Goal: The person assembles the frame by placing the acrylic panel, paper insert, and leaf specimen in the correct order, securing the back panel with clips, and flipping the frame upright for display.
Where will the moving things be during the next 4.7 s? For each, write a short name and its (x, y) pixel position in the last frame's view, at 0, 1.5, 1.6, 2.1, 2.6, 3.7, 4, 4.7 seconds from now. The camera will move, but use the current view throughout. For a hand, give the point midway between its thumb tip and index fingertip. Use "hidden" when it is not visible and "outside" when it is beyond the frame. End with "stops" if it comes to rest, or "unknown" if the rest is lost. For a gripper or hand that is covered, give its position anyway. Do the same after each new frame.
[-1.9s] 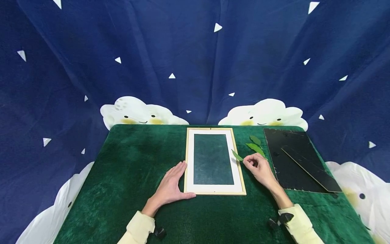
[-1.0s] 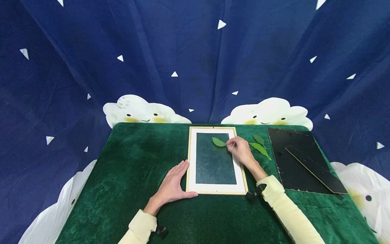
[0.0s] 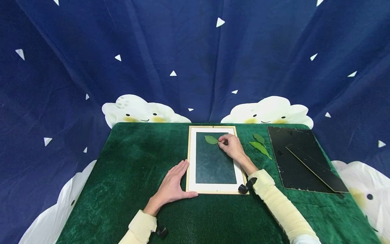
large light green leaf: (259, 148) (259, 148) (259, 148) (259, 148) (260, 148) (254, 147) (252, 145) (225, 150)
right hand: (221, 142) (251, 146) (254, 147) (266, 151) (270, 156) (266, 153) (263, 154) (239, 155)

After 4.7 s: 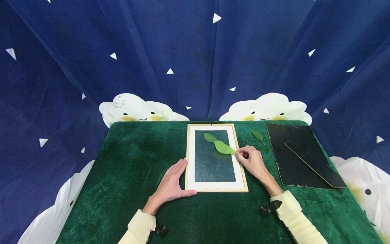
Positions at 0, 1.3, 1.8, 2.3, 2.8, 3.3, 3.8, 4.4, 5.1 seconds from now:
large light green leaf: (224, 148) (211, 150) stops
rounded dark green leaf: (258, 136) (258, 136) (258, 136) (258, 136) (258, 136) (256, 136) (256, 137) (253, 140) (241, 148)
right hand: (238, 153) (226, 152) (247, 141) (260, 140) (263, 142) (264, 142) (266, 144) (262, 145) (251, 154)

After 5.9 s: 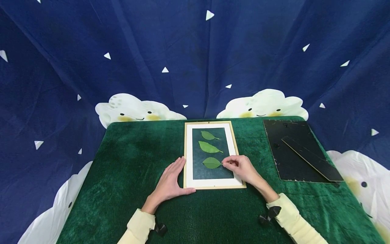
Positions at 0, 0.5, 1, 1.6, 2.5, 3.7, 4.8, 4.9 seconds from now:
black frame back panel: (296, 150) (296, 150) (296, 150) (296, 150) (296, 150) (296, 150) (291, 154) (289, 153)
right hand: (225, 164) (221, 165) (225, 162) (244, 153) (277, 146) (318, 153) (315, 159) (310, 161)

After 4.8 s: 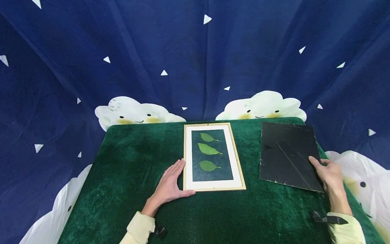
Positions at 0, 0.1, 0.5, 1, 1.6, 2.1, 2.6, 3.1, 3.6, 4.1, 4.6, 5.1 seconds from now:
black frame back panel: (290, 155) (288, 154) (277, 149) (253, 149) (233, 150) (221, 152) (216, 155) (213, 153) stops
right hand: (314, 160) (309, 161) (295, 156) (272, 154) (253, 152) (240, 154) (234, 156) (233, 149) (231, 151) (231, 153) (229, 152) (226, 164)

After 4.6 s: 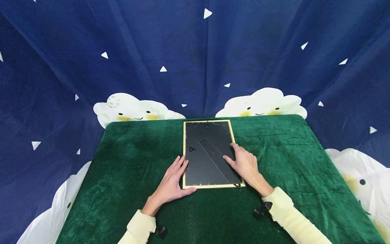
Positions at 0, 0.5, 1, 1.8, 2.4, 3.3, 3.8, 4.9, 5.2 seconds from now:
left hand: (193, 174) (197, 172) (206, 173) (208, 173) unknown
right hand: (229, 150) (226, 162) (225, 164) (215, 174) (215, 173) (213, 169) stops

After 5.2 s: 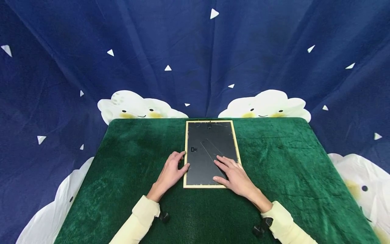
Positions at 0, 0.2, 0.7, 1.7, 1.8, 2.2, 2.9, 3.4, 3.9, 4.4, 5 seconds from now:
left hand: (189, 158) (190, 158) (190, 158) (191, 157) (191, 159) (193, 158) (199, 158) (213, 163) (217, 167) stops
right hand: (216, 169) (216, 169) (216, 169) (215, 169) (215, 170) (216, 169) (231, 164) (233, 165) (236, 163) stops

